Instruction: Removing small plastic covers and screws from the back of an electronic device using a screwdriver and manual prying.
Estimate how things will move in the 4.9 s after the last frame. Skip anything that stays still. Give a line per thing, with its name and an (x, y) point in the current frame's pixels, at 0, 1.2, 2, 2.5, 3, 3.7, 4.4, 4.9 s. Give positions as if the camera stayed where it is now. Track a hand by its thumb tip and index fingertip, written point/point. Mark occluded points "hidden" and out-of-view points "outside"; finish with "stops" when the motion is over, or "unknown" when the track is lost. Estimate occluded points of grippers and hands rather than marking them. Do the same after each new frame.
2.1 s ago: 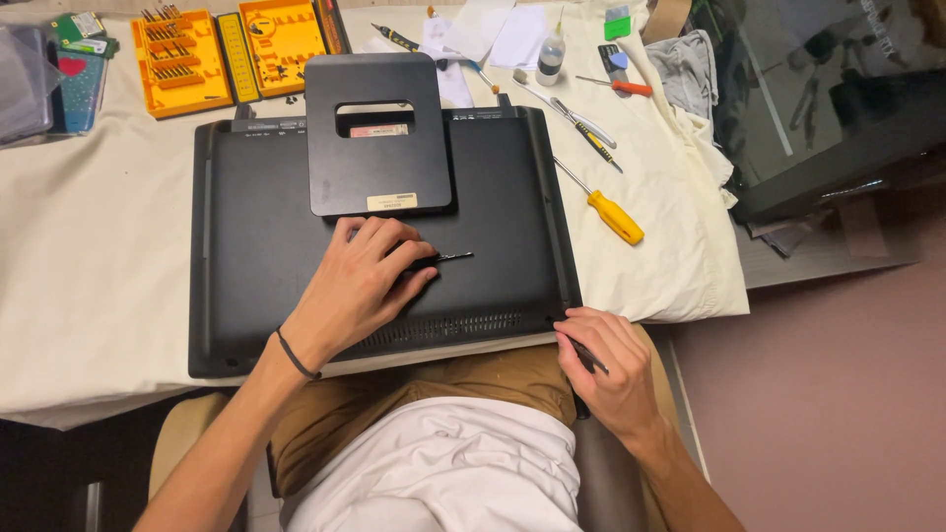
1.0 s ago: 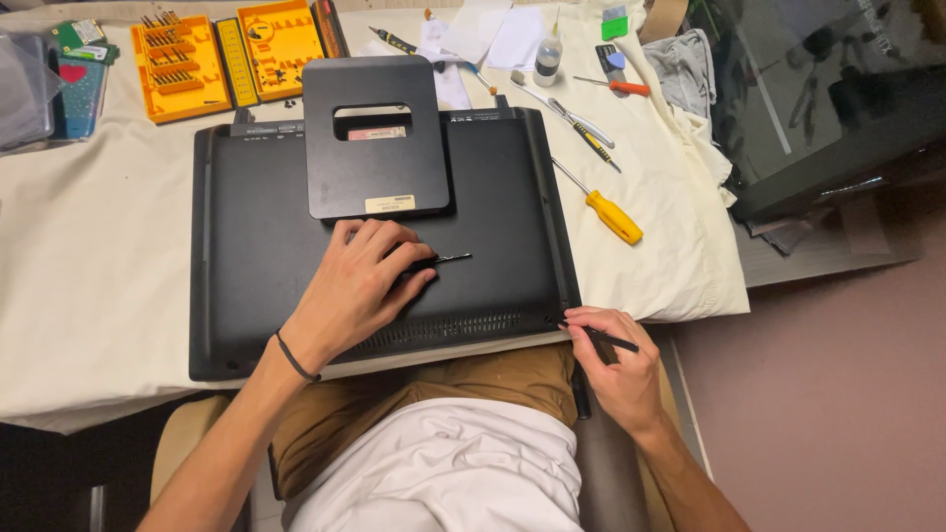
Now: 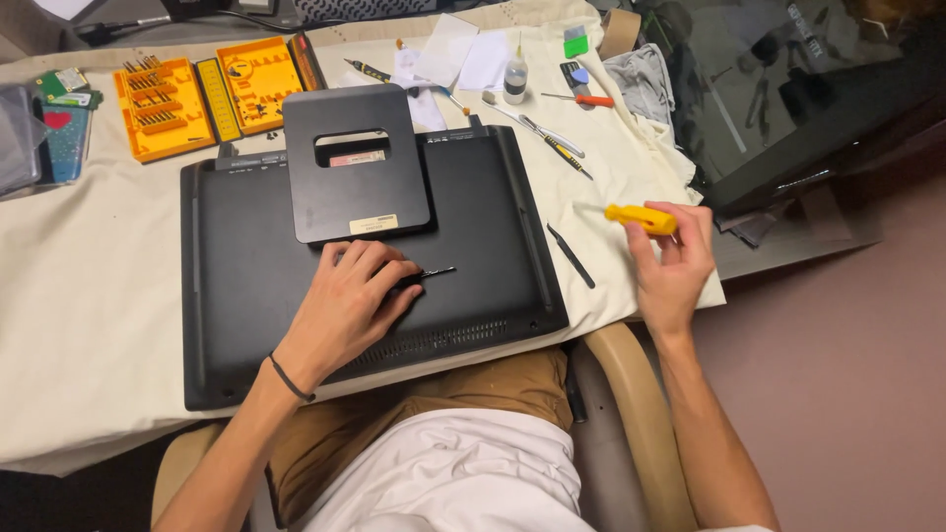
yellow-handled screwdriver: (627, 216) (567, 300) (550, 302) (572, 313) (594, 289) (544, 207) (417, 170) (488, 213)
left hand: (414, 287)/(413, 275) (408, 280)/(406, 271) (407, 282)/(405, 272) (406, 280)/(405, 269) (407, 278)/(408, 254) (426, 282)/(418, 240) (244, 163)/(234, 162) (246, 188)/(238, 171)
right hand: (628, 220)/(651, 204) (542, 311)/(564, 276) (539, 323)/(538, 286) (531, 330)/(532, 291) (559, 308)/(558, 280) (500, 237)/(504, 213) (382, 205)/(386, 178) (455, 234)/(458, 221)

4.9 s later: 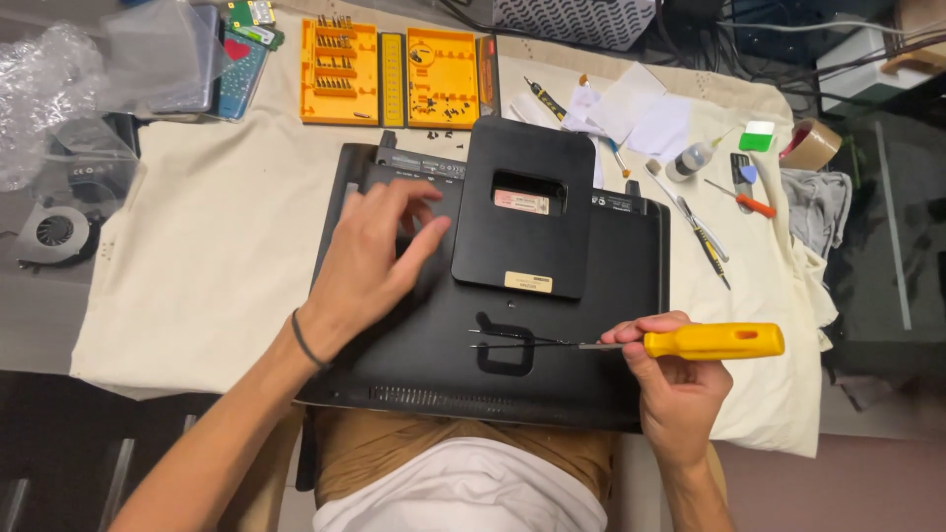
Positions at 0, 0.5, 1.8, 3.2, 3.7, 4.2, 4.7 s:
black all-in-one computer: (488, 288) (488, 288) (488, 288) (488, 288) (489, 296) (493, 289) (490, 310)
yellow-handled screwdriver: (684, 343) (694, 390) (754, 290) (741, 286) stops
black tweezers: (520, 343) (510, 328) (560, 328) (707, 313) stops
left hand: (443, 224)/(439, 202) (469, 361)/(470, 348) (559, 341)/(548, 343) (398, 327)/(392, 288) (335, 283)/(326, 254) (321, 292)/(311, 298) (315, 318)/(296, 365)
right hand: (630, 340)/(640, 330) (648, 404)/(676, 389) (748, 317)/(788, 297) (684, 339)/(680, 316) (665, 345)/(673, 320) (687, 352)/(677, 338) (656, 399)/(662, 410)

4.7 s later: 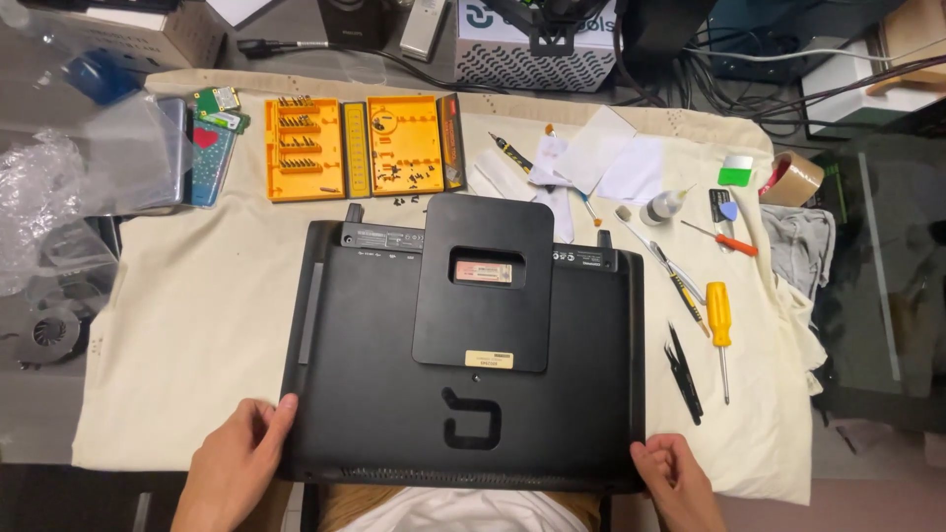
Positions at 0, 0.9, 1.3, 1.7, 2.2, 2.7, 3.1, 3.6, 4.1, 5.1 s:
black all-in-one computer: (473, 359) (466, 376) (464, 391) (464, 354) (488, 353) (511, 326) (486, 341) (480, 353) (460, 376) (451, 373)
right hand: (638, 448)/(646, 458) (625, 478)/(641, 470) (635, 498)/(644, 479) unknown

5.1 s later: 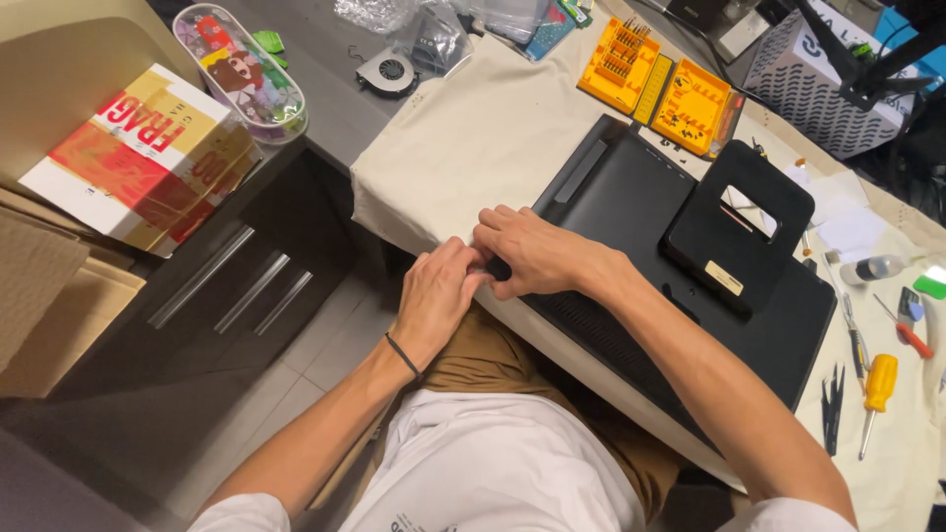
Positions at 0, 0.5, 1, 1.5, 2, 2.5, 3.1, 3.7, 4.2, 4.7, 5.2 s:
left hand: (491, 280)/(479, 269) (488, 281)/(479, 274) (486, 276)/(478, 264) (485, 276)/(485, 260) (484, 277)/(484, 258) (480, 273)/(497, 260) (474, 273)/(486, 258) (475, 273)/(487, 258) (472, 274)/(476, 258) (538, 303)/(560, 245) (558, 327)/(558, 239)
right hand: (496, 287)/(490, 262) (495, 287)/(489, 263) (495, 286)/(498, 255) (490, 283)/(499, 256) (490, 281)/(495, 249) (493, 292)/(498, 248) (491, 288)/(499, 256) (494, 289)/(500, 263) (499, 287)/(504, 246) (702, 424)/(733, 415) (753, 473)/(798, 460)

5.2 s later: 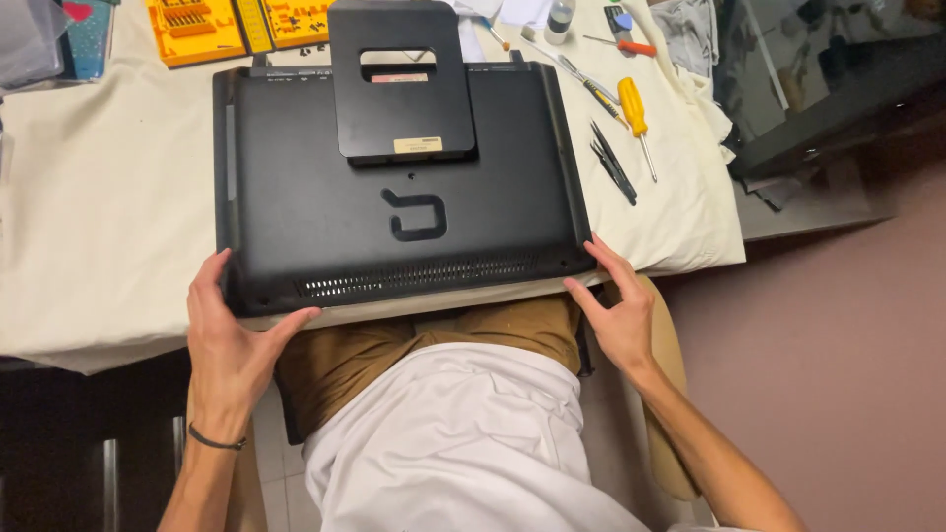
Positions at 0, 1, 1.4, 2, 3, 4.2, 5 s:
yellow and black metal pry tool: (603, 100) (603, 100) (603, 100) (603, 98) (388, 343) (412, 330) (410, 324)
left hand: (315, 314)/(223, 249) (230, 297)/(142, 259) (340, 239)/(315, 217) (346, 275)/(296, 223) (257, 325)/(216, 299) (254, 326)/(213, 313) (255, 322)/(217, 311)
right hand: (569, 281)/(587, 242) (574, 279)/(602, 268) (601, 199)/(619, 193) (604, 107)/(609, 85) (389, 353)/(385, 354) (414, 342)/(391, 321) (407, 334)/(383, 317)

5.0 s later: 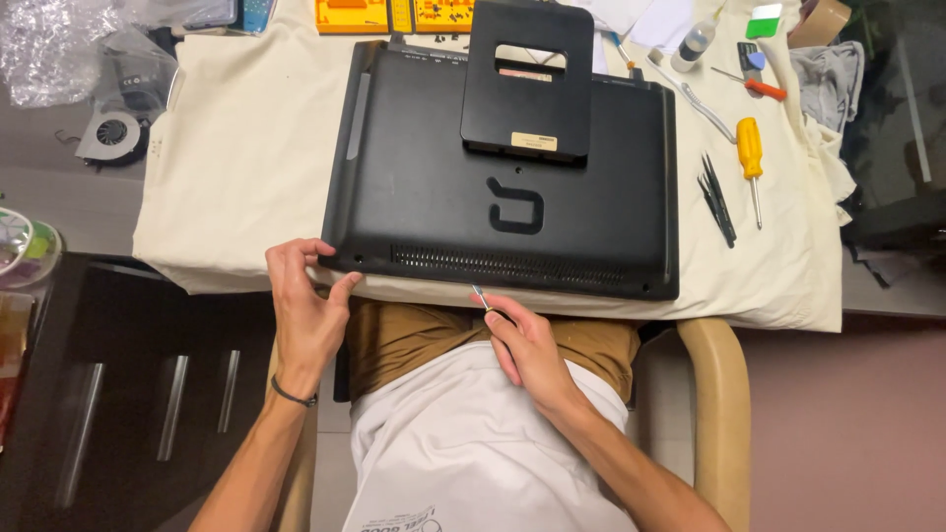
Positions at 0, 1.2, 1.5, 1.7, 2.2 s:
yellow and black metal pry tool: (491, 310) (502, 334) (502, 332) (493, 318) (517, 349)
right hand: (491, 318)/(470, 297) (497, 331)/(494, 304) (497, 327)/(495, 300) (490, 326)/(477, 310) (513, 325)/(491, 318)

